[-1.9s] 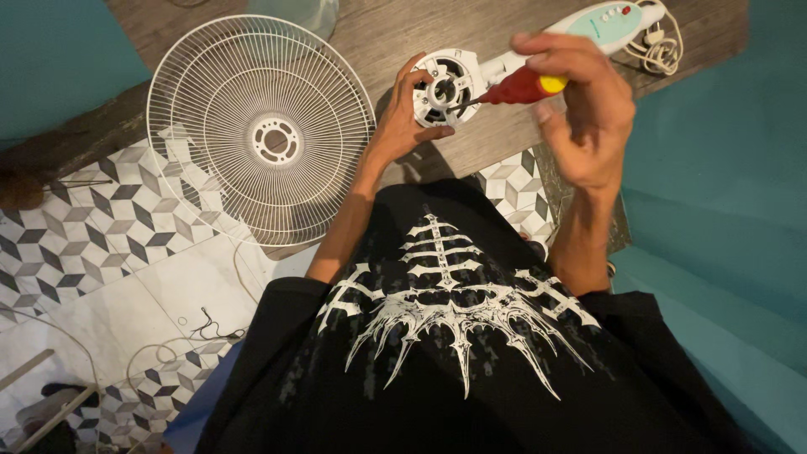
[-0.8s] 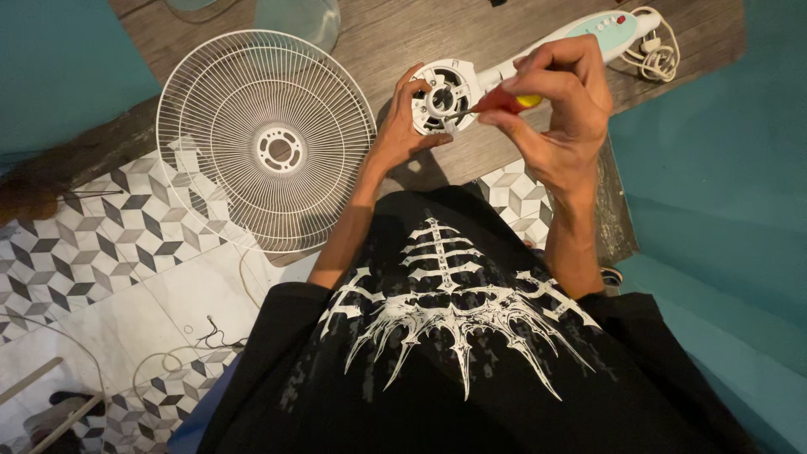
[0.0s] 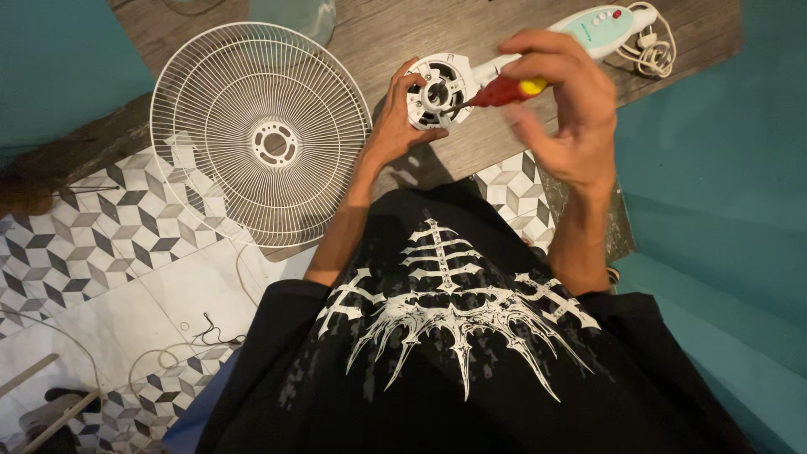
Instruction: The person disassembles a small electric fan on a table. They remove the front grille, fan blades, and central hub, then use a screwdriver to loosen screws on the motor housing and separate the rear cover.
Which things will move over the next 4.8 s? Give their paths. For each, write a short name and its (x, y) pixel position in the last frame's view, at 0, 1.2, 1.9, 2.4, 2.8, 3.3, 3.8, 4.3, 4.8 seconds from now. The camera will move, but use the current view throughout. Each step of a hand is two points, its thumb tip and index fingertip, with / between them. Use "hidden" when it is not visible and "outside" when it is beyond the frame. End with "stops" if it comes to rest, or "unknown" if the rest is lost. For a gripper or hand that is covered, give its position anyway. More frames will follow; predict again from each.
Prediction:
red-handled screwdriver: (494, 93) (488, 95) (496, 86) (487, 104) (496, 97) (495, 99) (495, 95) (548, 69) outside
right hand: (487, 116)/(511, 64) (487, 110)/(502, 75) (503, 113)/(513, 66) (495, 122)/(504, 80) (497, 113)/(508, 73) (495, 112)/(512, 74) (504, 116)/(506, 73) (569, 73)/(621, 19) outside

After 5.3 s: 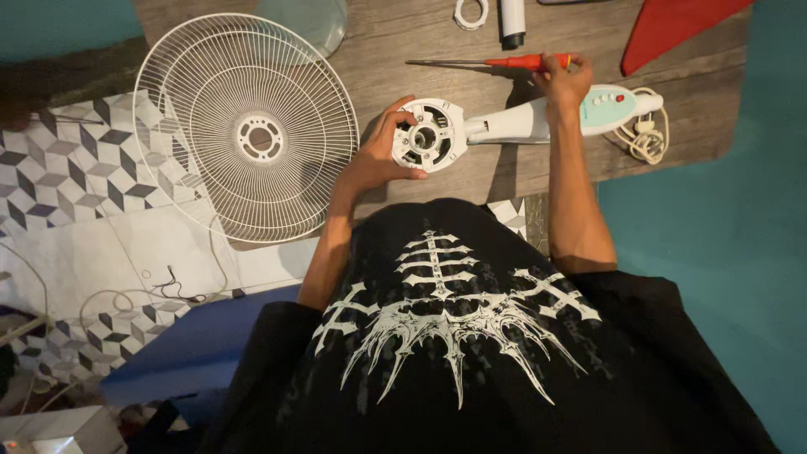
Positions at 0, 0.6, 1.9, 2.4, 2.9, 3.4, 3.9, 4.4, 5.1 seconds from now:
red-handled screwdriver: (502, 62) (477, 66) (431, 94) stops
round white plastic motor cover: (427, 135) (423, 133) (427, 155) (428, 151) (429, 144) (432, 143) (433, 145) (427, 143) (489, 100)
white fan body with motor and mint control panel: (511, 125) (502, 125) (510, 131) (508, 129) (505, 128) (508, 126) (510, 124) (509, 126) (457, 146)
left hand: (423, 178)/(415, 123) (419, 179)/(410, 125) (418, 192)/(414, 115) (416, 185)/(413, 109) (415, 184)/(416, 107) (415, 183)/(422, 108) (414, 182)/(425, 126) (419, 175)/(423, 116) (418, 178)/(422, 106)
right hand: (548, 53)/(568, 54) (518, 63)/(531, 67) (444, 151)/(464, 154) (446, 146)/(460, 141) (449, 149)/(460, 140) (453, 152)/(467, 140) (454, 156)/(471, 146) (450, 151)/(470, 134) (499, 118)/(515, 99)

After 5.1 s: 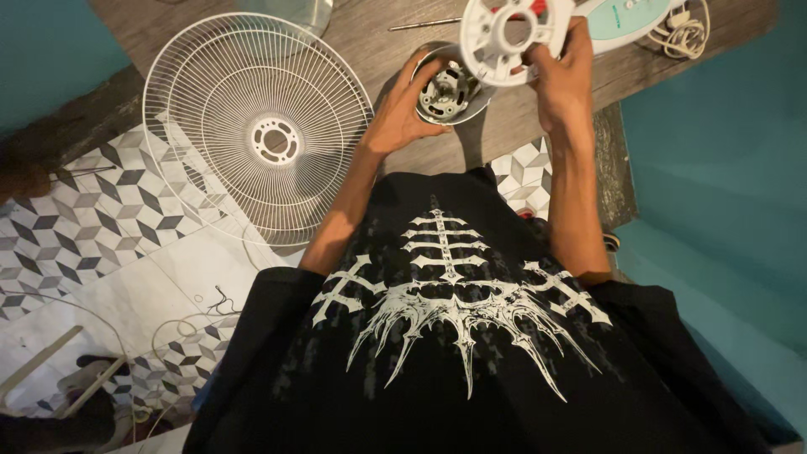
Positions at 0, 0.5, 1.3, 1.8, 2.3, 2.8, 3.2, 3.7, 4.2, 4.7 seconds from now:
round white plastic motor cover: (514, 30) outside outside outside outside outside outside outside outside outside
white fan body with motor and mint control panel: (485, 91) (527, 50) (544, 46) (536, 52) (581, 26) (586, 19) stops
left hand: (449, 135)/(441, 56) (449, 129)/(430, 37) (481, 133)/(460, 49) (482, 132)/(461, 45) stops
right hand: (528, 48)/(544, 23) (546, 11)/outside outside outside outside outside outside outside outside outside

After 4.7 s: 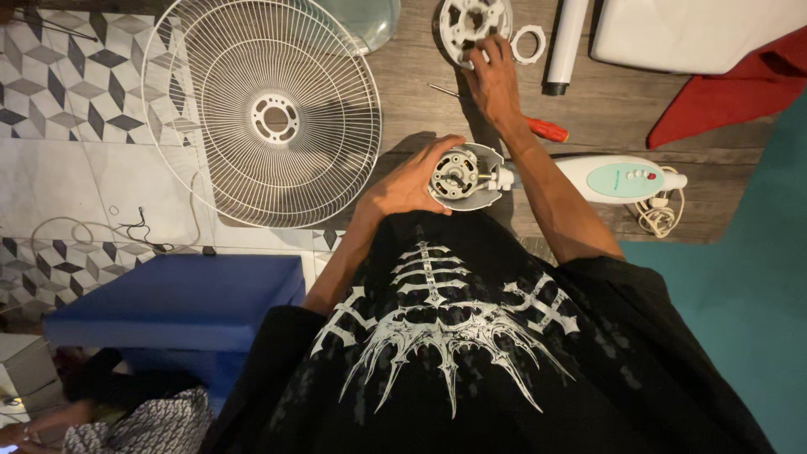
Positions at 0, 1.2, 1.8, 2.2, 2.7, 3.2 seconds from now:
round white plastic motor cover: (474, 24) (456, 76) (425, 65) stops
white fan body with motor and mint control panel: (564, 175) (566, 172) (567, 172) (575, 171) (520, 167) (520, 161)
right hand: (464, 73)/(466, 58) (481, 69)/(475, 70) (458, 61)/(457, 55) (492, 47)/(494, 35) (457, 38)/(452, 28) outside

